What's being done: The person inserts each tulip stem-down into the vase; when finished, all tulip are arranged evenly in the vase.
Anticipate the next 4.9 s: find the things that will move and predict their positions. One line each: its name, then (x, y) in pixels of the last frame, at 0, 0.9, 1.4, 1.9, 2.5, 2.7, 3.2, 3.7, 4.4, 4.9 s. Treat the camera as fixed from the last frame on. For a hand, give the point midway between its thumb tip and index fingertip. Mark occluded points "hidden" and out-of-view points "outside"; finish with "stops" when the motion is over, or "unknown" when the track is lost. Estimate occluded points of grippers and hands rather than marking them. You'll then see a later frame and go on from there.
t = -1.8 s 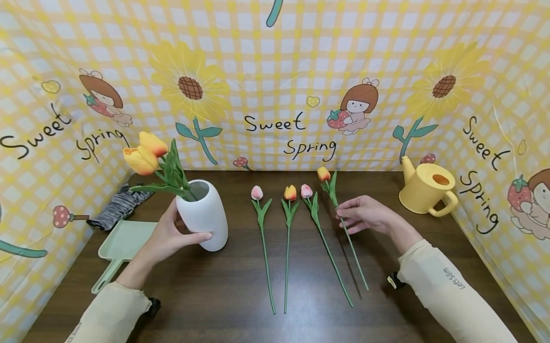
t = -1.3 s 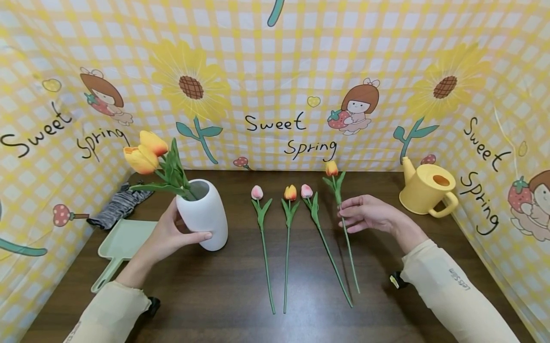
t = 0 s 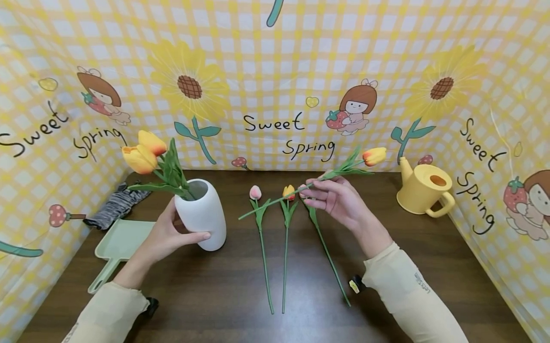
yellow-orange tulip: (316, 181) (308, 165) (291, 154) (272, 150) (250, 151) (240, 150) (224, 145) (210, 149) (199, 150) (193, 153)
right hand: (304, 183) (292, 167) (275, 158) (254, 155) (230, 158) (224, 158) (210, 158) (199, 160) (189, 161) (185, 162)

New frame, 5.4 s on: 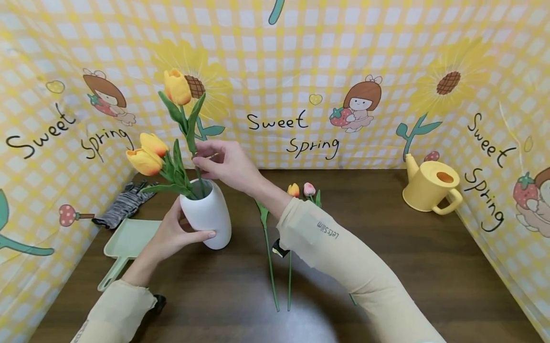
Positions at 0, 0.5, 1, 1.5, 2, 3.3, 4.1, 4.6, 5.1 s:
yellow-orange tulip: (193, 152) (191, 163) (191, 174) stops
pink tulip: (315, 199) (315, 199) (315, 199) (315, 199) (315, 199) (315, 199) (325, 231) stops
right hand: (184, 159) (185, 171) (190, 174) (209, 168) (267, 180) (317, 225) (316, 234) stops

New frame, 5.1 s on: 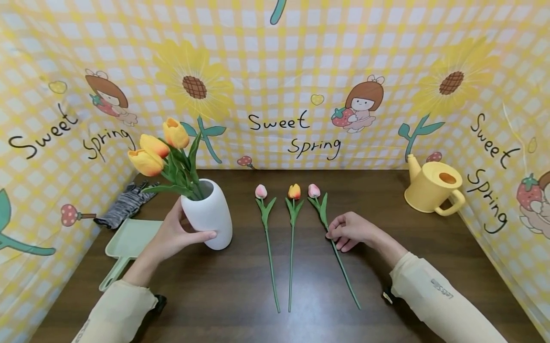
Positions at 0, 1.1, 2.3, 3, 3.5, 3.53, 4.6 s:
pink tulip: (328, 232) (332, 223) (335, 209) (332, 195) (327, 169) (326, 168) (313, 153)
right hand: (320, 234) (323, 229) (324, 211) (317, 198) (310, 173) (310, 172) (288, 158)

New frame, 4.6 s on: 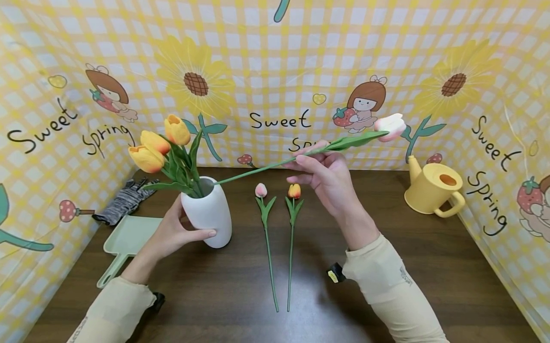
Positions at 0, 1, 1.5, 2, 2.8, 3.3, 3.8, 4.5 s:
pink tulip: (316, 152) (285, 148) (251, 140) (229, 144) (206, 155) (202, 156) (204, 157) (205, 169)
right hand: (290, 157) (261, 153) (231, 150) (213, 155) (196, 166) (192, 162) (199, 153) (221, 161)

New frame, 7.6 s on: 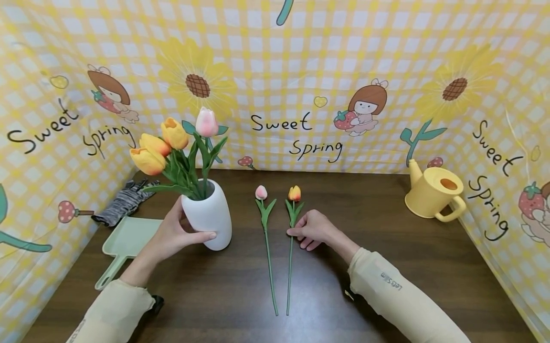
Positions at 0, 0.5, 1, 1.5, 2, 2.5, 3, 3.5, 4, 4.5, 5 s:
orange-red tulip: (292, 230) (293, 230) (293, 230) (295, 230) (303, 232) (310, 223) (316, 218) (318, 215) (323, 207) (324, 205) (321, 195)
right hand: (282, 233) (283, 234) (283, 233) (285, 234) (293, 233) (300, 227) (306, 220) (309, 217) (313, 210) (312, 209) (310, 197)

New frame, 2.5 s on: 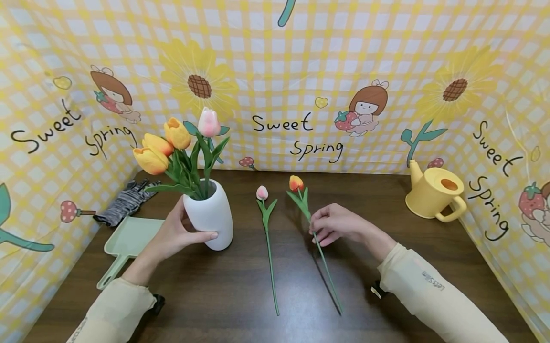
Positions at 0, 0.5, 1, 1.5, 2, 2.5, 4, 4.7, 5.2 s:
orange-red tulip: (311, 223) (317, 218) (319, 215) (324, 206) (325, 205) (322, 195) (315, 147) (300, 150) (290, 148)
right hand: (301, 227) (307, 220) (310, 217) (314, 210) (313, 209) (311, 197) (299, 150) (282, 152) (273, 153)

